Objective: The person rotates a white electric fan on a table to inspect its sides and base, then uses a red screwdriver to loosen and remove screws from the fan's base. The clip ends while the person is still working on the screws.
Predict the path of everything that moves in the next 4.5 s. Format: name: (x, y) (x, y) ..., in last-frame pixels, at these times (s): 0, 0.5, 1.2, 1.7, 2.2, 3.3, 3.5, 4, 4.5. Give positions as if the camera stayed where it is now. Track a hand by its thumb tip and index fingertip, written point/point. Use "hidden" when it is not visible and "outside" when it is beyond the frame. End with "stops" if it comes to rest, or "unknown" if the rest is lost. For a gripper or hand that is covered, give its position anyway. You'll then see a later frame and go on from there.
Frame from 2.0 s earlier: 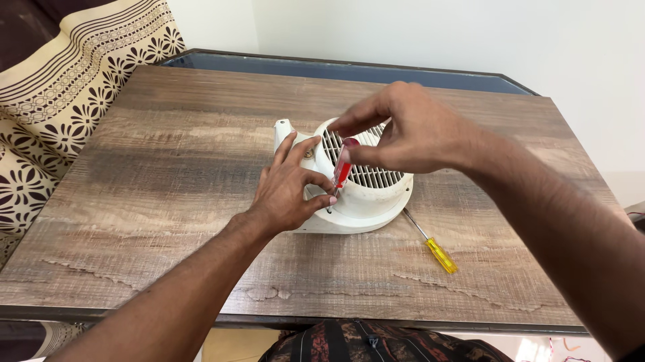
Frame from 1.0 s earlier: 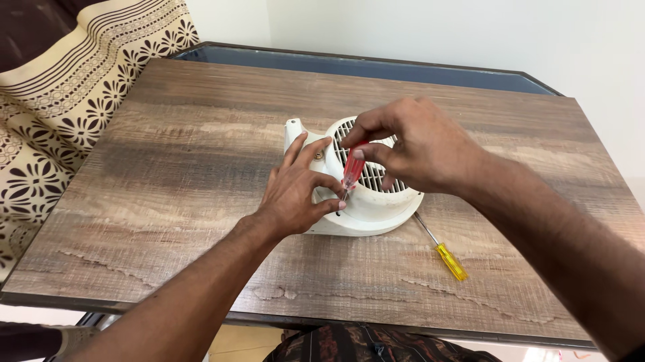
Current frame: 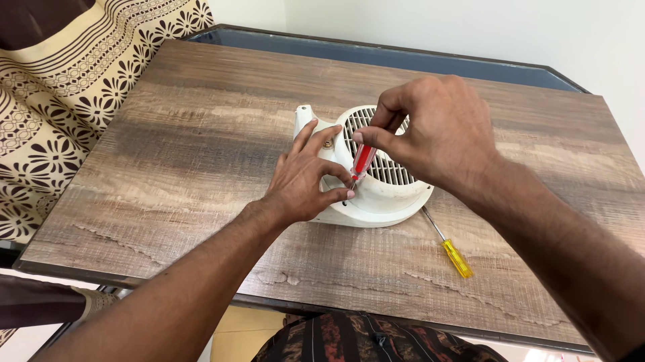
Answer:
left hand: (352, 204)/(347, 191) (352, 204)/(345, 190) (351, 201)/(346, 191) (352, 202)/(343, 191) (351, 204)/(349, 187) (335, 203)/(350, 189) (345, 204)/(348, 188) (356, 198)/(348, 188) (355, 199)/(349, 187)
right hand: (366, 133)/(383, 134) (360, 145)/(361, 135) (365, 128)/(386, 116) (365, 133)/(371, 122) (368, 147)/(361, 136) (387, 146)/(386, 139) (383, 148)/(369, 143) (363, 153)/(343, 125) (368, 141)/(379, 136)

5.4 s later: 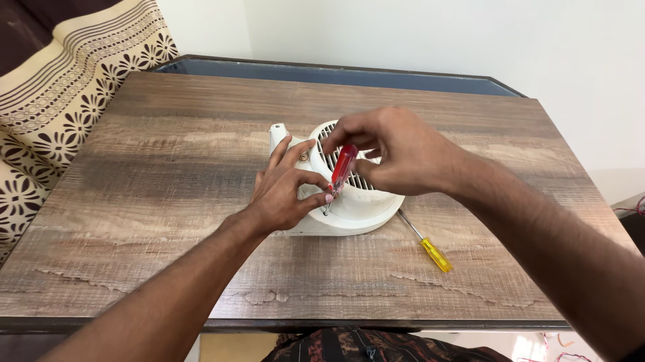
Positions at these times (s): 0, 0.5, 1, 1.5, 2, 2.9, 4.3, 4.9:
white electric fan: (346, 178) (346, 178) (346, 178) (346, 178) (346, 178) (343, 174) (340, 163) (343, 159)
red-handled screwdriver: (340, 178) (333, 178) (346, 170) (361, 144) (390, 124) (415, 152) (387, 191) (396, 171)
left hand: (331, 206)/(326, 199) (334, 206)/(321, 197) (303, 215)/(317, 186) (305, 212)/(316, 178) (307, 206)/(316, 170) (315, 213)/(271, 184) (288, 148)/(279, 126) (300, 156)/(283, 124)
right hand: (353, 163)/(320, 150) (339, 162)/(335, 145) (379, 139)/(346, 125) (399, 104)/(391, 98) (441, 96)/(438, 97) (407, 170)/(406, 174) (358, 215)/(380, 227) (399, 174)/(403, 207)

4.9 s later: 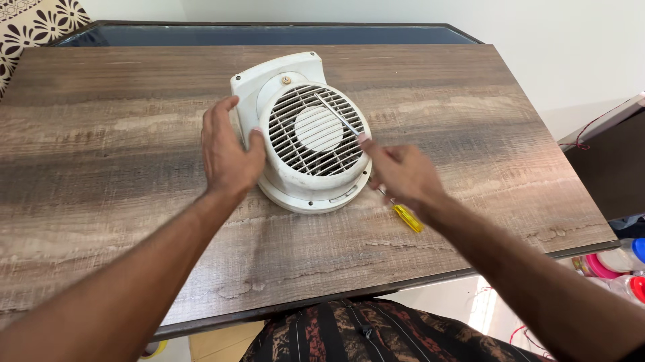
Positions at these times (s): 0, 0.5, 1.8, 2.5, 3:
red-handled screwdriver: (363, 140) (377, 165) (338, 177) (334, 178) (332, 181)
left hand: (257, 135)/(233, 99) (285, 215)/(312, 160) (282, 218)/(319, 166) (308, 207)/(336, 164) (308, 202)/(335, 167)
right hand: (366, 144)/(373, 177) (399, 164)/(400, 161) (336, 172)/(356, 165) (320, 173)/(345, 155) (322, 195)/(337, 177)

